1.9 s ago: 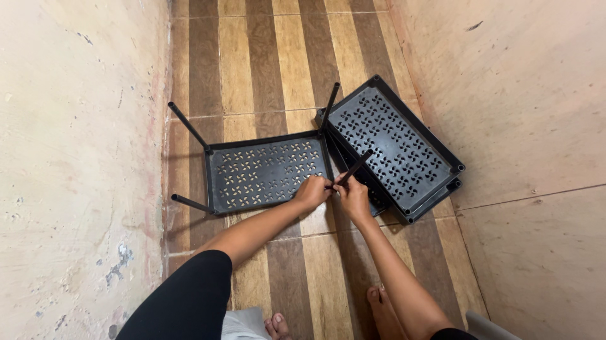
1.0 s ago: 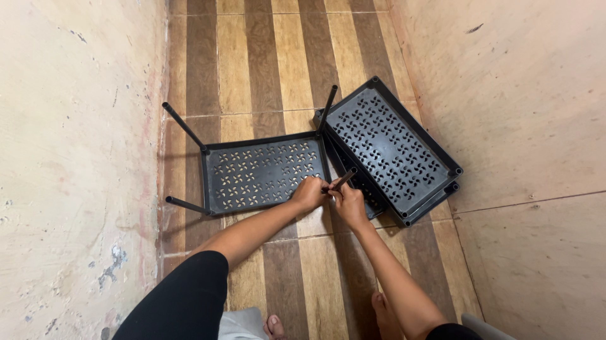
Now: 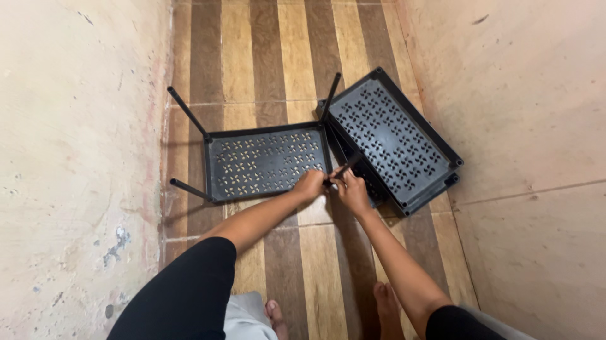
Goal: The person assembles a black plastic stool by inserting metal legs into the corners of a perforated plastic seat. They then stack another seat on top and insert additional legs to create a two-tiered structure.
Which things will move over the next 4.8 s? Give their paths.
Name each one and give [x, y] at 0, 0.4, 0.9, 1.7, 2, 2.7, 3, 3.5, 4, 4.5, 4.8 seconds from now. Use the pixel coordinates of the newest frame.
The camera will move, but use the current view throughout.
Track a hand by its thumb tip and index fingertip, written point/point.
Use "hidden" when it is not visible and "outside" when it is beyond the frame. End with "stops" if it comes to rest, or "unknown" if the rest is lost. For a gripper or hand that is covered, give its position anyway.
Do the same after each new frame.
black perforated tray with legs: [268, 162] [262, 158] [260, 157] [259, 159] [259, 162] [260, 159] [255, 162] stops
black leg rod: [345, 167] [337, 162] [338, 159] [338, 167] [335, 168] [337, 162] [328, 159] stops
black perforated tray: [392, 139] [392, 139] [392, 139] [392, 139] [392, 139] [392, 139] [392, 139] [396, 138] [411, 62] [313, 44] [274, 78]
left hand: [327, 191]/[327, 185] [319, 182]/[326, 178] [322, 177]/[326, 176] [316, 180]/[321, 177] [315, 183]/[321, 180] [319, 184]/[323, 178] [301, 170]/[307, 164] [290, 126]/[300, 121] [287, 54]/[293, 47] [217, 69]/[214, 51] [191, 72]/[176, 50]
right hand: [336, 178]/[335, 173] [329, 153]/[333, 163] [323, 149]/[328, 167] [329, 153]/[326, 171] [318, 160]/[327, 174] [324, 150]/[336, 156] [364, 148]/[375, 137] [376, 158]/[372, 150] [386, 128]/[378, 117] [383, 82]/[416, 49] [374, 78]/[394, 45]

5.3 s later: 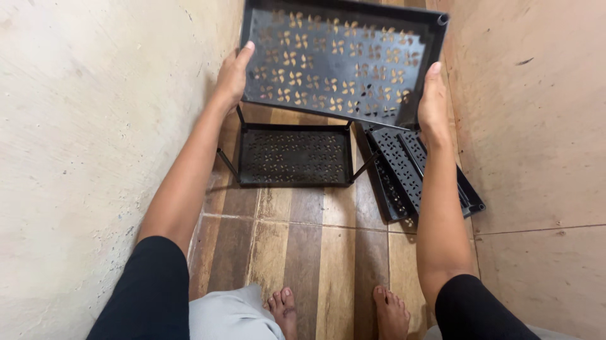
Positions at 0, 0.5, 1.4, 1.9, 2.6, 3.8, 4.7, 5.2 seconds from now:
black perforated tray: [339, 62] [317, 92] [303, 104] [306, 104] [305, 101] [300, 103] [305, 103] [307, 103]
left hand: [247, 46]/[254, 50] [235, 75]/[244, 88] [221, 91]/[230, 102] [225, 92]/[240, 101] [222, 91]/[236, 99] [216, 101]/[236, 111] [212, 140]/[231, 139] [219, 130]/[231, 130]
right hand: [435, 64]/[419, 64] [408, 86]/[392, 93] [389, 96]/[376, 102] [392, 91]/[378, 96] [390, 92]/[376, 96] [393, 122]/[372, 129] [401, 121]/[380, 125] [394, 127]/[378, 130]

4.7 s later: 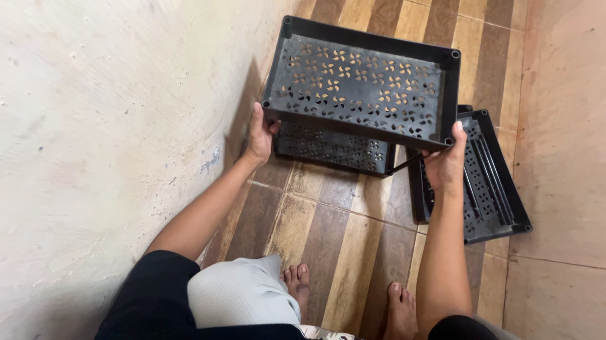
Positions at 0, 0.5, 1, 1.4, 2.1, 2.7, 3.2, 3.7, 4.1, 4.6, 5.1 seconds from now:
black perforated tray with legs: [334, 147] [334, 147] [334, 147] [334, 147] [334, 147] [328, 142] [349, 115] [362, 169] [353, 199] [347, 167] [345, 166]
black leg rod: [407, 163] [407, 163] [407, 163] [407, 163] [407, 163] [388, 165] [342, 188] hidden hidden hidden hidden
black perforated tray: [362, 84] [362, 84] [364, 82] [361, 85] [361, 85] [353, 83] [326, 75] [340, 118] [351, 149] [358, 107] [362, 108]
left hand: [255, 106]/[273, 109] [263, 97]/[275, 100] [279, 80]/[259, 56] [299, 72]/[275, 39] [273, 15]/[285, 22] [285, 22]/[279, 31] outside [430, 52]/[435, 50] [458, 132]/[458, 126] [468, 134]/[468, 136] [460, 144]/[456, 146]
right hand: [462, 123]/[437, 122] [453, 128]/[432, 127] [455, 105]/[470, 99] [424, 98]/[467, 82] [461, 68]/[449, 62] [444, 89]/[441, 82] [363, 183]/[358, 173] [290, 222]/[283, 207] [259, 233]/[256, 231] [257, 165]/[258, 156] [263, 163]/[271, 142]

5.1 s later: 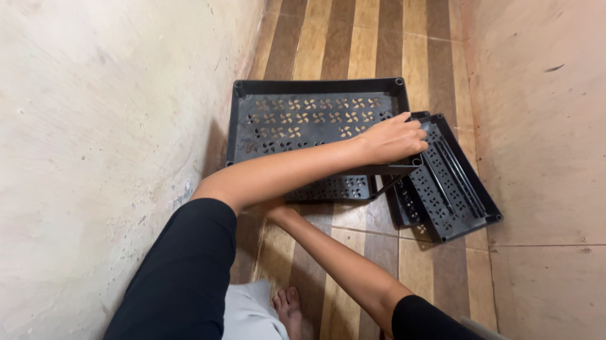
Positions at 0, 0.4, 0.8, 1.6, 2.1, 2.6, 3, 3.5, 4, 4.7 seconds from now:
black perforated tray with legs: [317, 187] [311, 188] [311, 188] [303, 185] [305, 184] stops
black perforated tray: [322, 130] [317, 129] [312, 130] [308, 126] [310, 127] [314, 125] [313, 124] [312, 121] stops
left hand: [413, 149]/[411, 151] [400, 148]/[413, 136] [214, 118]/[216, 105] [240, 175]/[243, 165] [240, 177]/[244, 167] [244, 179]/[247, 166] [243, 177]/[249, 164] [240, 169]/[250, 162] [244, 175]/[252, 168] [246, 173]/[250, 167]
right hand: [241, 197]/[245, 176] [247, 196]/[249, 185] [256, 184]/[258, 170] [240, 172]/[241, 165] [241, 176]/[244, 166] [237, 180]/[240, 166] [233, 179]/[240, 165] [241, 175]/[240, 161] [241, 177]/[241, 161] [235, 177]/[243, 162]

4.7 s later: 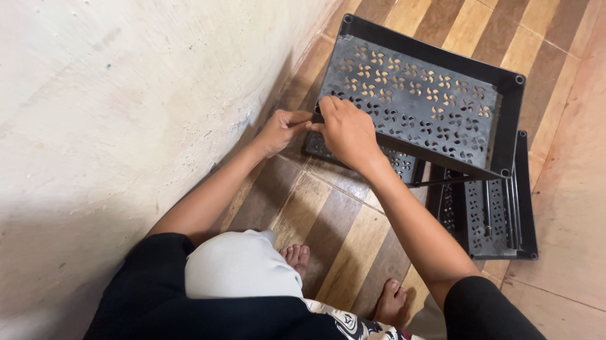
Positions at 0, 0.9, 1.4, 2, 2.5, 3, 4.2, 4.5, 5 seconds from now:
black perforated tray with legs: [367, 158] [395, 128] [392, 122] [388, 124] [384, 125] [392, 126] [377, 151] stops
black perforated tray: [421, 96] [446, 72] [455, 69] [455, 68] [447, 74] [443, 68] [438, 93] stops
left hand: [312, 126]/[316, 121] [339, 58]/[336, 56] [456, 176]/[461, 166] [456, 170]/[457, 173] [453, 169]/[456, 168] [345, 78]/[328, 60] [337, 125]/[344, 126] [339, 125]/[346, 126] [337, 123]/[347, 120]
right hand: [311, 125]/[326, 114] [487, 172]/[497, 154] [484, 174]/[495, 159] [482, 169]/[495, 155] [478, 170]/[494, 155] [474, 160]/[485, 150] [344, 117]/[346, 109] [344, 115]/[350, 107] [350, 122]/[348, 114]

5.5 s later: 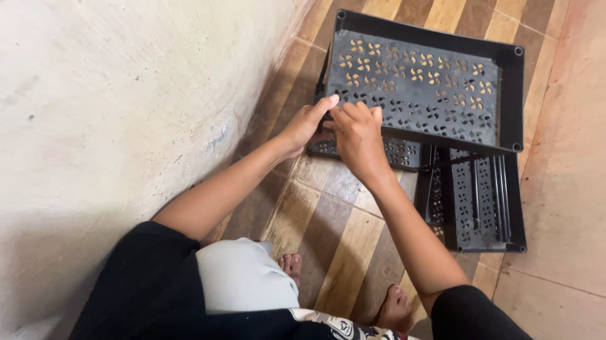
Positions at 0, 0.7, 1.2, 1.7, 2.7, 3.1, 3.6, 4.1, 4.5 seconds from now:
black perforated tray with legs: [369, 144] [381, 148] [383, 150] [383, 150] [383, 150] [383, 150] [378, 153] [375, 159] [379, 166]
black perforated tray: [423, 83] [431, 86] [425, 87] [428, 87] [413, 102] [415, 98] [417, 93] [411, 101] [408, 108]
left hand: [333, 95]/[342, 116] [332, 99]/[339, 104] [385, 83]/[371, 38] [387, 85]/[374, 40] [382, 58]/[356, 11] [370, 54]/[349, 14] [342, 33]/[347, 42] [339, 39]/[346, 49] [383, 22]/outside
right hand: [334, 122]/[328, 112] [330, 124]/[332, 119] [481, 106]/[501, 93] [488, 102]/[510, 75] [464, 97]/[515, 65] [474, 100]/[515, 67] [523, 107]/[512, 96] [510, 129]/[504, 115] [492, 163]/[493, 158]

